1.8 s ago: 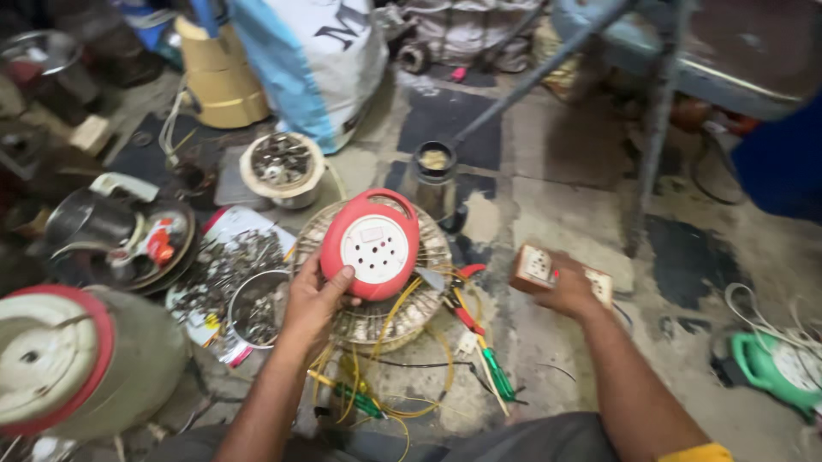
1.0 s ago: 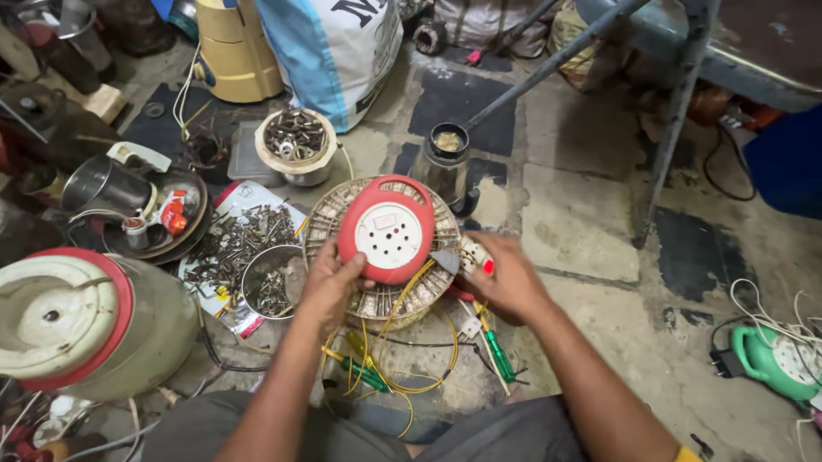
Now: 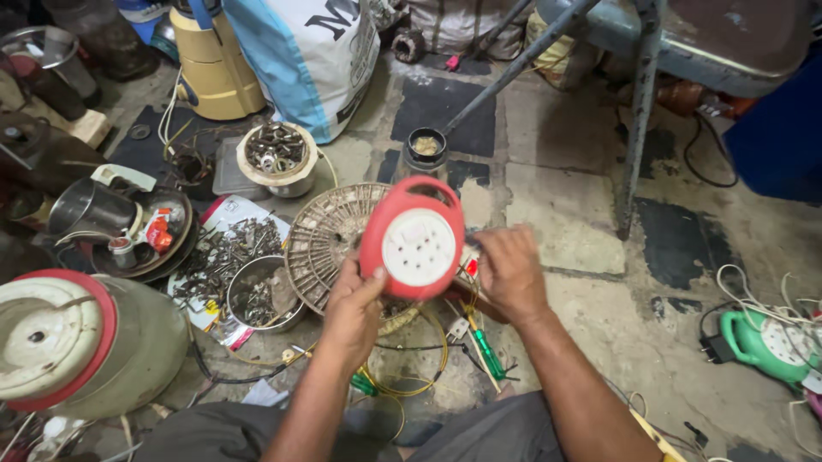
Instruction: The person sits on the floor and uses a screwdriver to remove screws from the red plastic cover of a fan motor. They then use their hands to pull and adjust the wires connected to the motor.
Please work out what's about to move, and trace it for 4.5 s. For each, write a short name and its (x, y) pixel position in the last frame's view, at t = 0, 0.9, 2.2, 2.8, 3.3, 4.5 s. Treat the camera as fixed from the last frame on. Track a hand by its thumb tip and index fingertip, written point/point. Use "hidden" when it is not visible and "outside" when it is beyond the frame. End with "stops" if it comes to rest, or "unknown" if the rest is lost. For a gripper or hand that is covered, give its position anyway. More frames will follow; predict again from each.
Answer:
red and white extension cord reel: (414, 240) (399, 265) (420, 242) (323, 220) (352, 225) (363, 234)
wooden socket board with red light: (470, 269) (498, 274) stops
left hand: (382, 267)/(379, 240) (371, 261)/(369, 247) (368, 218)/(353, 229) (266, 237)/(297, 229) (304, 238)/(327, 229) (319, 243)/(338, 237)
right hand: (482, 253)/(479, 234) (436, 261)/(421, 262) (456, 248)/(442, 242) (502, 244)/(506, 228) (492, 236)/(484, 224) (476, 251)/(464, 240)

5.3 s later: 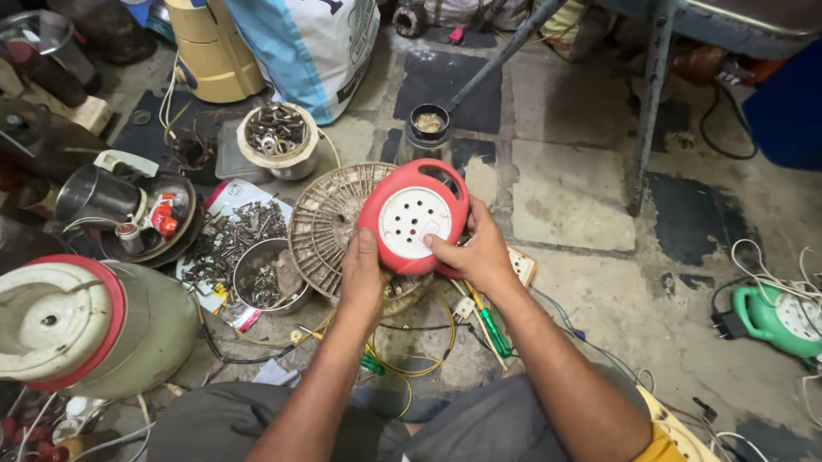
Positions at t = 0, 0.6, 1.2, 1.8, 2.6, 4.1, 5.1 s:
red and white extension cord reel: (414, 218) (423, 218) (360, 216) (370, 218) (372, 221) (354, 325) (354, 325)
yellow wire: (411, 353) (411, 353) (411, 353) (411, 353) (411, 353) (411, 353) (397, 383)
left hand: (363, 231)/(381, 219) (369, 229)/(390, 219) (316, 230)/(329, 222) (325, 230)/(339, 225) (330, 233)/(348, 233) (271, 342)/(274, 329) (369, 374)/(369, 373)
right hand: (427, 238)/(451, 192) (433, 235)/(460, 192) (499, 242)/(492, 218) (509, 264)/(525, 221) (467, 230)/(470, 222) (431, 292)/(432, 292) (446, 328)/(459, 322)

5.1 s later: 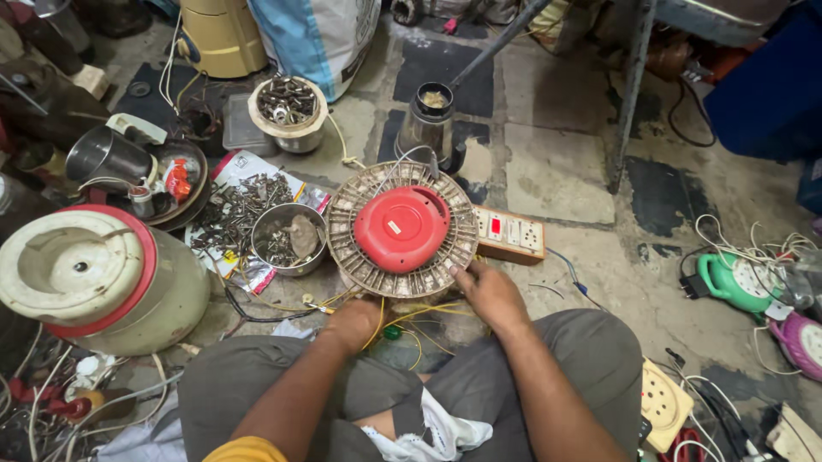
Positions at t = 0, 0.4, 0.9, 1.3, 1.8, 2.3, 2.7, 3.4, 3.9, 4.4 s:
red and white extension cord reel: (401, 228) (401, 228) (401, 228) (401, 228) (401, 228) (401, 228) (416, 206) (416, 201) (417, 203) (394, 202)
yellow-handled screwdriver: hidden hidden hidden hidden hidden (421, 289) (478, 190) (462, 199) (466, 197) (454, 204)
yellow wire: (411, 318) (412, 345) (414, 353) (418, 341) (415, 341) (411, 326) (408, 312) stops
left hand: (375, 324)/(374, 324) (356, 308)/(363, 300) (361, 310)/(362, 310) (363, 319)/(364, 313) (375, 314)/(375, 312) (426, 302)/(419, 268) (433, 237)/(402, 181) (429, 243)/(402, 183) (432, 246)/(407, 185) (437, 241)/(441, 202)
right hand: (454, 271)/(463, 269) (468, 341)/(468, 333) (446, 350)/(442, 326) (447, 333)/(445, 309) (443, 326)/(436, 308) (432, 304)/(433, 266) (473, 195)/(491, 150) (452, 204)/(465, 167) (453, 200)/(463, 166) (444, 212)/(455, 175)

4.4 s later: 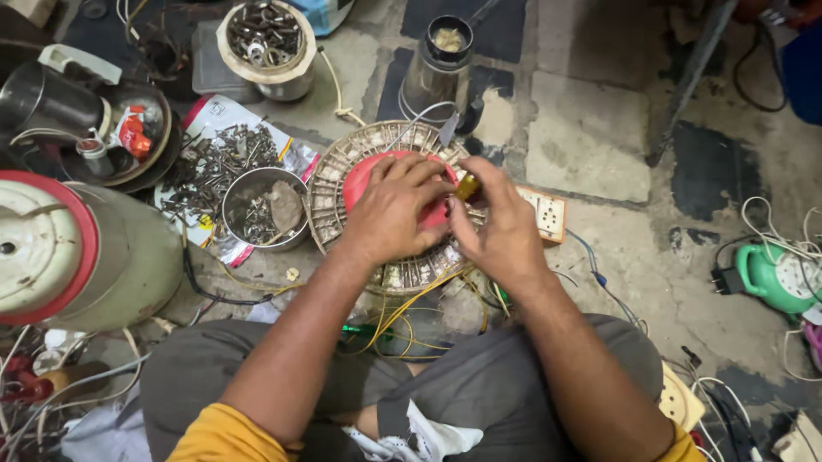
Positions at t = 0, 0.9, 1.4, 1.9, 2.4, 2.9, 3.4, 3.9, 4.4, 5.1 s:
yellow-handled screwdriver: (465, 189) (457, 203) (446, 201) hidden hidden hidden hidden hidden hidden (454, 207)
right hand: (453, 202)/(470, 159) (473, 165)/(453, 147) (451, 169)/(459, 159) (441, 214)/(432, 196) (456, 162)/(441, 173) (457, 146)/(435, 165) (446, 193)/(464, 174) (450, 212)/(444, 190) (440, 211)/(438, 198) (448, 223)/(440, 201)

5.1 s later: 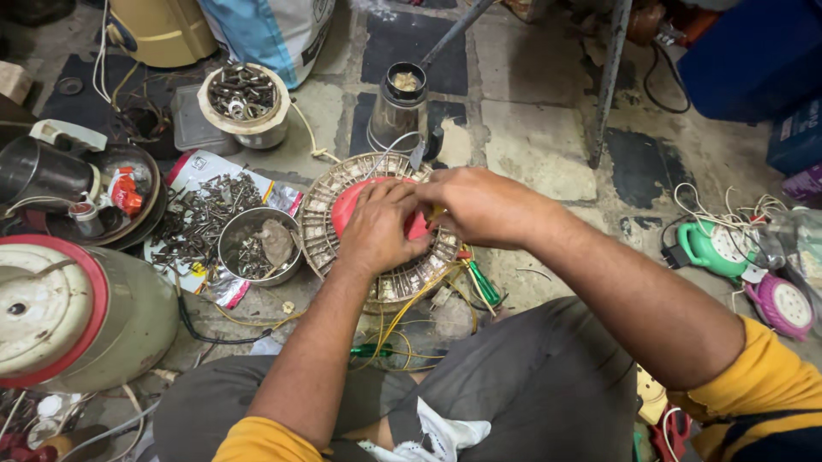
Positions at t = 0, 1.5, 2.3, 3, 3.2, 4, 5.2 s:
left hand: (421, 242)/(422, 196) (424, 240)/(427, 217) (435, 232)/(429, 208) (424, 234)/(424, 214) (427, 230)/(425, 212) (428, 242)/(421, 214) (431, 241)/(423, 202)
right hand: (433, 227)/(422, 209) (422, 211)/(435, 194) (422, 209)/(430, 194) (422, 227)/(434, 194) (418, 215)/(423, 186) (432, 220)/(425, 192) (439, 213)/(427, 192)

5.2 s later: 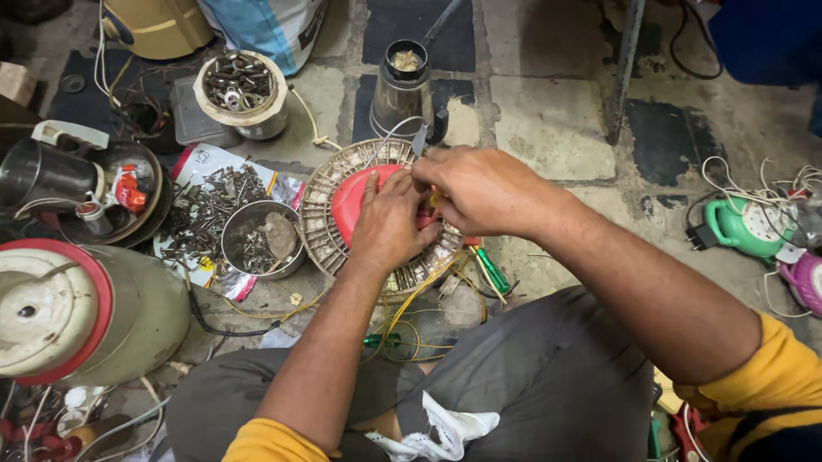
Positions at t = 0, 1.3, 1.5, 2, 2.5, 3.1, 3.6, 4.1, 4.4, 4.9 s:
yellow-handled screwdriver: (433, 199) (439, 188) (439, 186) (446, 186) (489, 191) (487, 205) (487, 207) (477, 214) (473, 216) (483, 208)
left hand: (435, 231)/(426, 190) (433, 231)/(425, 191) (435, 231)/(424, 193) (433, 232)/(423, 201) (430, 228)/(424, 203) (429, 229)/(421, 201) (432, 225)/(428, 212) (428, 219)/(426, 212) (431, 210)/(427, 205) (432, 196)/(432, 185)
right hand: (439, 203)/(426, 182) (432, 200)/(438, 169) (436, 199)/(448, 174) (452, 191)/(444, 170) (493, 188)/(494, 173) (495, 202)/(498, 192) (494, 204)/(497, 196) (495, 209)/(495, 202) (492, 207)/(490, 209) (501, 206)/(498, 207)

